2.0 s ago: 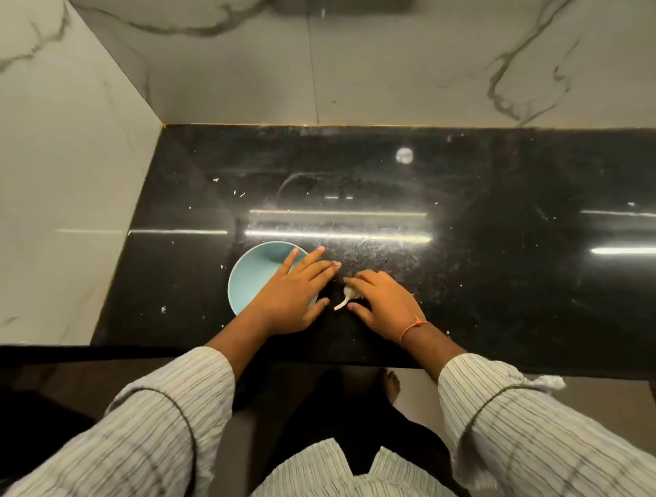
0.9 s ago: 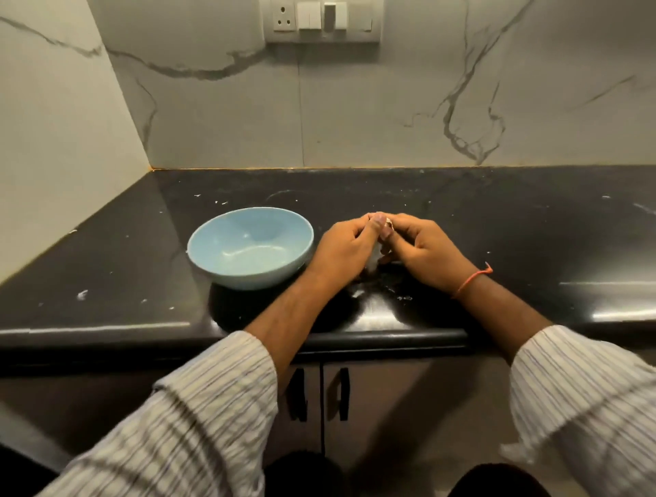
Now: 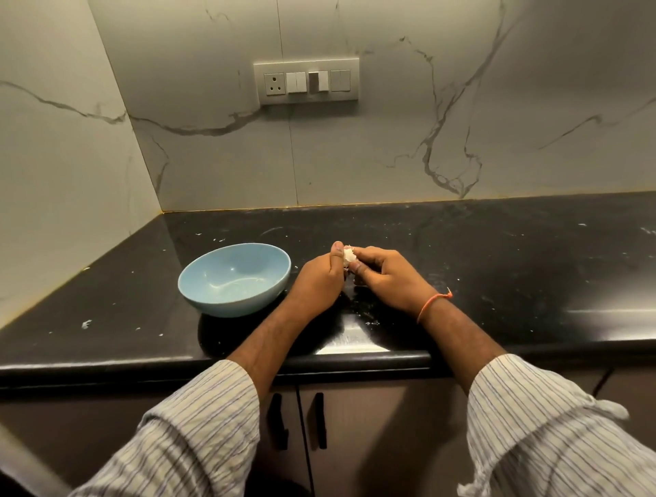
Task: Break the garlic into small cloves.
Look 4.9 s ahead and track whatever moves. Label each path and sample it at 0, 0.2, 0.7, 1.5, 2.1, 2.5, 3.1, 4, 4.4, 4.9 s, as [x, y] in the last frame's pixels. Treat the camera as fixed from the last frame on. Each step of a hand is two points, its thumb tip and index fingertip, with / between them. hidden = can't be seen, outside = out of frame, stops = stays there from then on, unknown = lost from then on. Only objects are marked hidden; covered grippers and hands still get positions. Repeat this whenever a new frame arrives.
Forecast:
garlic bulb: [348, 255] [338, 250] [350, 255] [342, 250] [347, 249] [357, 249] [352, 252] [349, 248] [353, 250] [362, 247]
left hand: [339, 242]/[349, 279] [328, 234]/[341, 273] [344, 239]/[348, 265] [330, 236]/[350, 264] [336, 234]/[352, 263] [352, 238]/[360, 259] [347, 241]/[363, 251] [347, 241]/[361, 254] [344, 246]/[351, 262] [334, 249]/[334, 260]
right hand: [351, 264]/[344, 249] [361, 262]/[353, 246] [364, 256]/[364, 233] [367, 263]/[363, 260] [348, 262]/[347, 246] [353, 258]/[354, 239] [355, 256]/[349, 247] [354, 249]/[350, 247] [357, 254]/[354, 249] [364, 247]/[360, 247]

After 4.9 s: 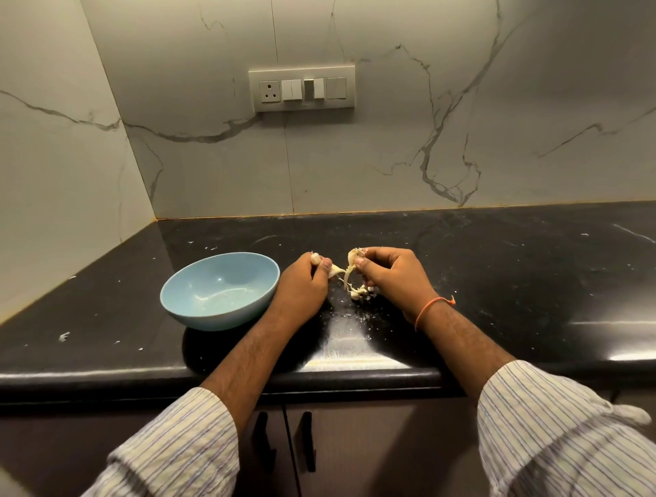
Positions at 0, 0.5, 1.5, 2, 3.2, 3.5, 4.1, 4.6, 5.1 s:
garlic bulb: [355, 257] [366, 250] [364, 249] [383, 239] [367, 242] [369, 245] [363, 249] [352, 243] [360, 255]
left hand: [325, 259]/[326, 270] [329, 266]/[332, 271] [348, 271]/[348, 268] [332, 244]/[332, 252] [367, 263]/[366, 247] [362, 262]/[364, 251] [349, 254]/[352, 250] [341, 250]/[349, 250] [349, 257]/[353, 253]
right hand: [356, 257]/[352, 258] [368, 254]/[364, 248] [361, 247]/[366, 246] [381, 234]/[387, 239] [370, 248]/[370, 239] [371, 250]/[368, 244] [370, 257]/[364, 252] [367, 263]/[364, 262] [365, 261]/[362, 243]

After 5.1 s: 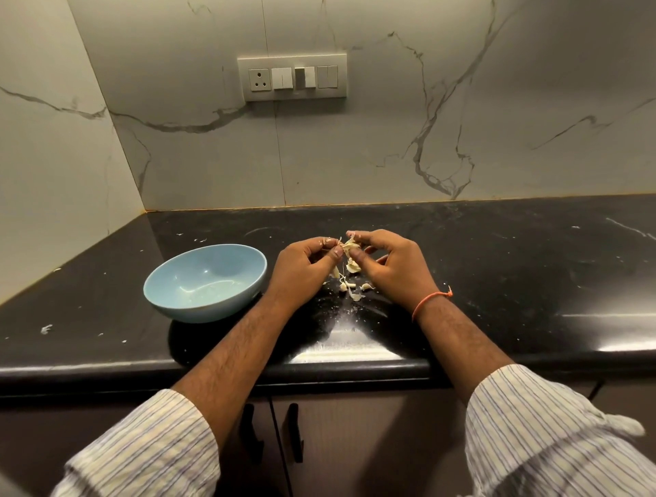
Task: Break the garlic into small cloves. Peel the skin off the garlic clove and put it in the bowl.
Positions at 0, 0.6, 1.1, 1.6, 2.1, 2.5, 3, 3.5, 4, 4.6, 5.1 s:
garlic bulb: [348, 247] [339, 235] [343, 235] [346, 234] [344, 225] [335, 239] [336, 254] [320, 249] [303, 243] stops
left hand: [338, 249]/[342, 245] [332, 241]/[334, 236] [338, 244]/[340, 236] [340, 244]/[331, 222] [337, 238]/[332, 220] [327, 237]/[328, 234] [326, 252]/[324, 257] [321, 245]/[332, 227] [319, 266]/[330, 255] [337, 281]/[344, 274] [331, 269]/[334, 248]
right hand: [353, 253]/[351, 234] [356, 267]/[353, 256] [343, 265]/[347, 268] [338, 263]/[344, 268] [340, 260]/[345, 263] [350, 250]/[353, 256] [370, 230]/[371, 237] [351, 255]/[348, 244] [359, 258]/[354, 243] [345, 281]/[352, 282] [346, 262]/[358, 265]

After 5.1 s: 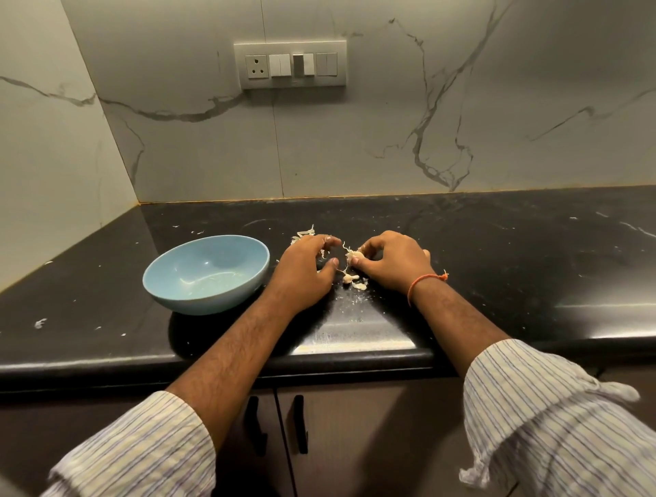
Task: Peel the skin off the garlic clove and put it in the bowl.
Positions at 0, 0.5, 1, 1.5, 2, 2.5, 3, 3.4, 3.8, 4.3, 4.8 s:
small cluster of garlic cloves: [355, 256] [346, 246] [345, 240] [370, 235] [354, 249] [348, 251] [344, 252] [339, 257] [336, 259] [341, 253] [340, 255]
left hand: [334, 260]/[337, 239] [343, 248]/[345, 240] [342, 238]/[349, 242] [337, 246]/[338, 239] [310, 244]/[310, 220] [349, 256]/[349, 236] [345, 260]/[345, 240] [338, 264]/[338, 253] [337, 268]/[335, 258] [333, 269]/[332, 259] [338, 258]/[336, 252]
right hand: [349, 253]/[360, 256] [345, 255]/[348, 243] [352, 236]/[348, 232] [372, 226]/[367, 238] [352, 251]/[351, 240] [349, 257]/[349, 245] [347, 258]/[348, 247] [344, 262]/[343, 250] [344, 262]/[342, 250] [345, 256]/[344, 244] [340, 260]/[341, 249]

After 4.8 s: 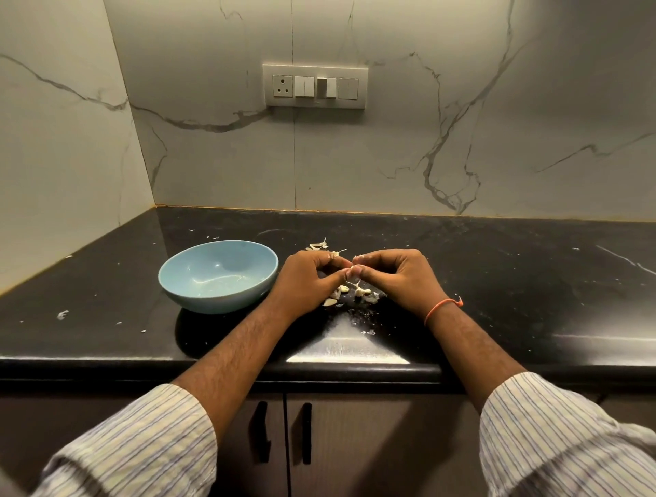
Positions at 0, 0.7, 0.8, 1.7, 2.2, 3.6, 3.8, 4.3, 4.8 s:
single garlic clove: hidden [387, 284] [387, 284] [350, 251] [344, 249] [348, 250] [347, 251] [344, 254] [351, 256]
left hand: [353, 271]/[351, 266] [347, 264]/[351, 252] [346, 265]/[349, 251] [346, 255]/[344, 253] [339, 254]/[340, 258] [343, 256]/[343, 246] [344, 255]/[342, 250] [333, 252]/[336, 255] [347, 261]/[346, 250]
right hand: [355, 273]/[356, 262] [394, 266]/[396, 266] [391, 285]/[399, 289] [359, 257]/[351, 252] [350, 259]/[349, 249] [354, 252]/[354, 250] [354, 253]/[352, 250] [352, 254]/[349, 258] [354, 257]/[354, 262]

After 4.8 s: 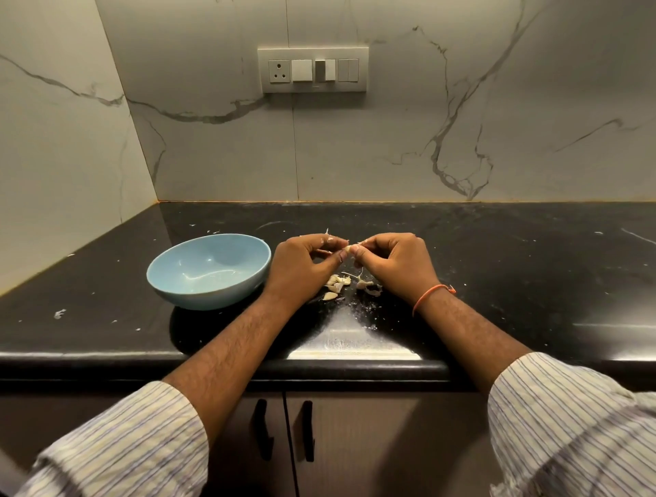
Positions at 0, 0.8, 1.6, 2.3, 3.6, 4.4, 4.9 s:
left hand: [346, 252]/[345, 241] [335, 251]/[338, 250] [347, 258]/[346, 244] [343, 246]/[345, 245] [339, 241]/[348, 249] [340, 249]/[341, 238] [339, 249]/[344, 250]
right hand: [355, 249]/[355, 254] [350, 249]/[350, 255] [349, 255]/[352, 248] [348, 256]/[353, 245] [352, 249]/[344, 252] [351, 254]/[352, 241] [351, 258]/[350, 240]

